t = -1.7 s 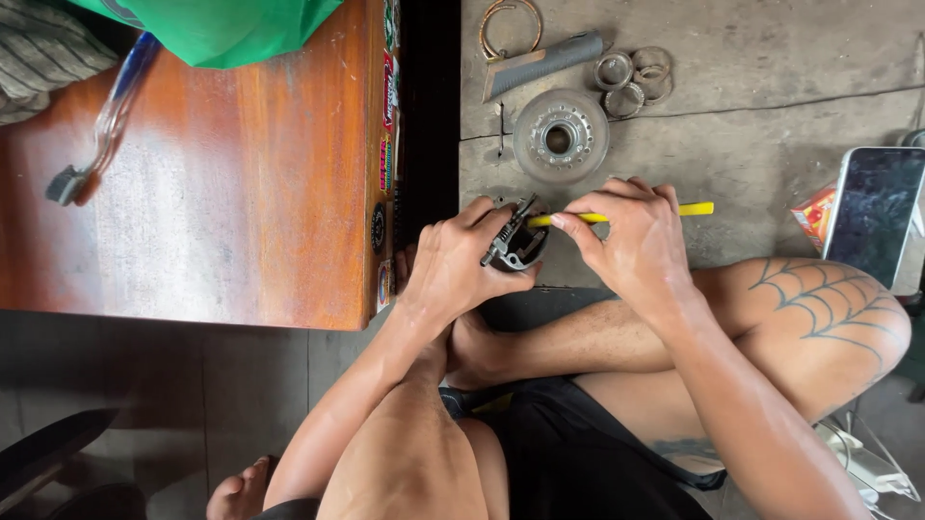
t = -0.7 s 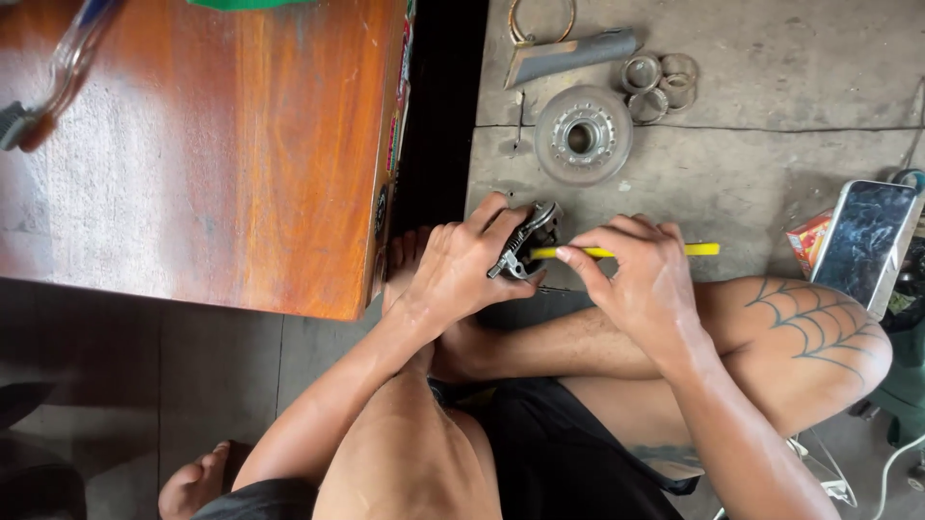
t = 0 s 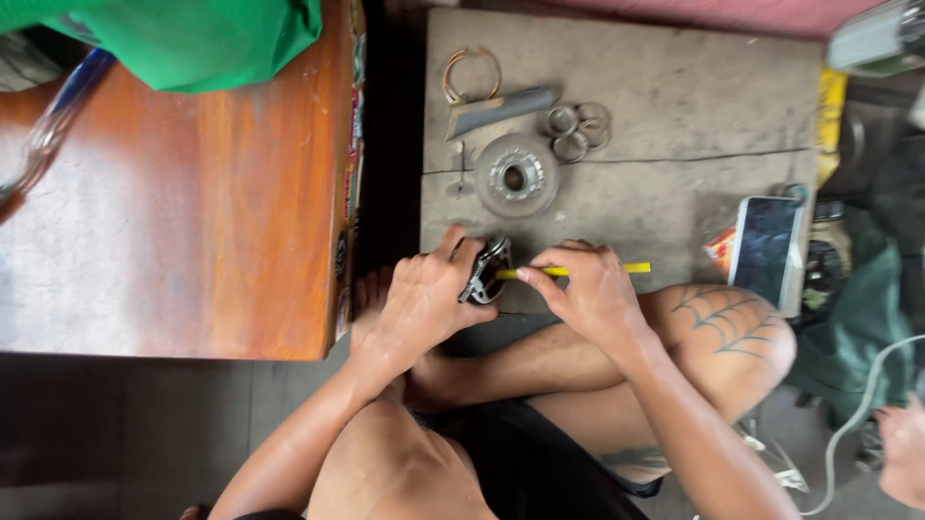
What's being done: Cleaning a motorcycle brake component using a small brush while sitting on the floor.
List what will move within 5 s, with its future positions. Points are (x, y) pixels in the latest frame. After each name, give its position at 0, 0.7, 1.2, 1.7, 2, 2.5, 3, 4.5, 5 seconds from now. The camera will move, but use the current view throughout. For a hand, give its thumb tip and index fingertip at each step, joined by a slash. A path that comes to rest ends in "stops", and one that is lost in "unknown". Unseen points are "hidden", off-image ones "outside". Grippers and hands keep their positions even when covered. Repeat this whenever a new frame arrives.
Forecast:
silver metal brake component: (487, 272) (493, 268) (498, 263) (500, 266) (499, 269) (502, 259) (503, 260) (514, 274) (523, 272)
small yellow brush: (569, 272) (577, 255) (568, 268) (569, 266) (569, 276) (573, 283) (573, 282) (585, 296) (590, 312)
left hand: (498, 313)/(474, 250) (504, 307)/(483, 245) (510, 302)/(490, 243) (510, 306)/(490, 245) (514, 308)/(492, 249) (515, 304)/(492, 240) (515, 301)/(491, 242) (517, 316)/(503, 253) (517, 319)/(511, 252)
right hand: (524, 276)/(533, 274) (533, 265)/(542, 262) (530, 277)/(535, 276) (528, 271)/(537, 269) (529, 274)/(539, 276) (528, 278)/(539, 281) (531, 279)/(538, 283) (542, 292)/(555, 295) (548, 304)/(559, 308)

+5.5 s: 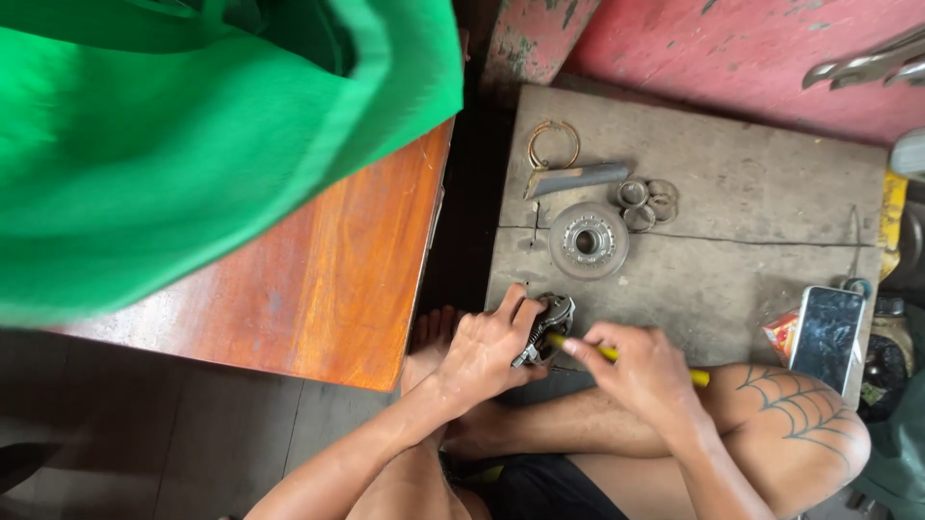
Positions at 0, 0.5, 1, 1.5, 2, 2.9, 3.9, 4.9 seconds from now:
silver metal brake component: (545, 328) (537, 324) (539, 326) (533, 326) (526, 326) (521, 328) (523, 314) (521, 315)
small yellow brush: (620, 357) (615, 357) (608, 368) (604, 370) (609, 348) (593, 360) (602, 339) (605, 341)
left hand: (537, 369)/(533, 304) (541, 370)/(529, 304) (539, 372)/(530, 307) (541, 368)/(528, 311) (542, 357)/(526, 311) (532, 358)/(518, 312) (516, 311)/(509, 339) (495, 296)/(503, 339)
right hand: (570, 347)/(591, 354) (570, 350)/(581, 351) (563, 362)/(575, 359) (563, 357)/(575, 362) (563, 339)/(573, 342) (547, 360)/(554, 356) (571, 321)/(570, 331) (564, 325)/(578, 333)

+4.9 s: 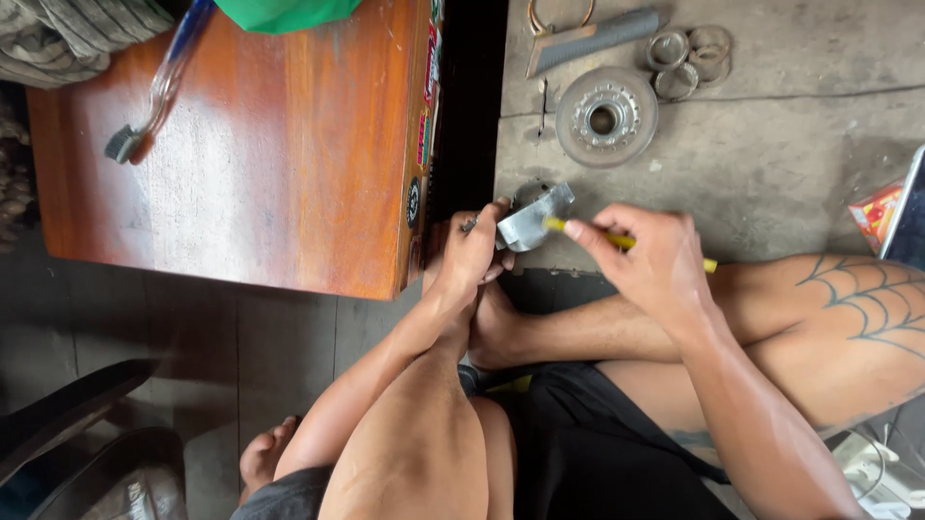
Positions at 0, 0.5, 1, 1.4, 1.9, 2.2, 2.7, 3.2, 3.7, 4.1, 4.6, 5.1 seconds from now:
silver metal brake component: (530, 220) (527, 222) (530, 216) (534, 215) (536, 216) (543, 208) (542, 205) (546, 205) (550, 205) (552, 199) (549, 195) (556, 205)
small yellow brush: (624, 243) (622, 224) (612, 241) (588, 258) (619, 240) (614, 246) (598, 255) (565, 273) (569, 273) (567, 271) (582, 239) (602, 242)
left hand: (500, 201)/(510, 247) (497, 197)/(509, 248) (502, 195)/(510, 252) (505, 198)/(507, 240) (512, 196)/(514, 250) (515, 195)/(517, 250) (516, 198)/(524, 248) (515, 202)/(524, 246) (520, 208)/(529, 250) (516, 200)/(530, 231) (514, 194)/(527, 229) (525, 206)/(530, 243)
right hand: (575, 227)/(594, 236) (580, 203)/(598, 212) (583, 206)/(603, 241) (556, 240)/(575, 253) (576, 220)/(588, 225) (569, 227)/(582, 234) (569, 232)/(566, 251) (555, 257)/(551, 284) (563, 262)/(556, 283) (557, 269)/(549, 280) (578, 234)/(566, 253) (593, 235)/(601, 268)

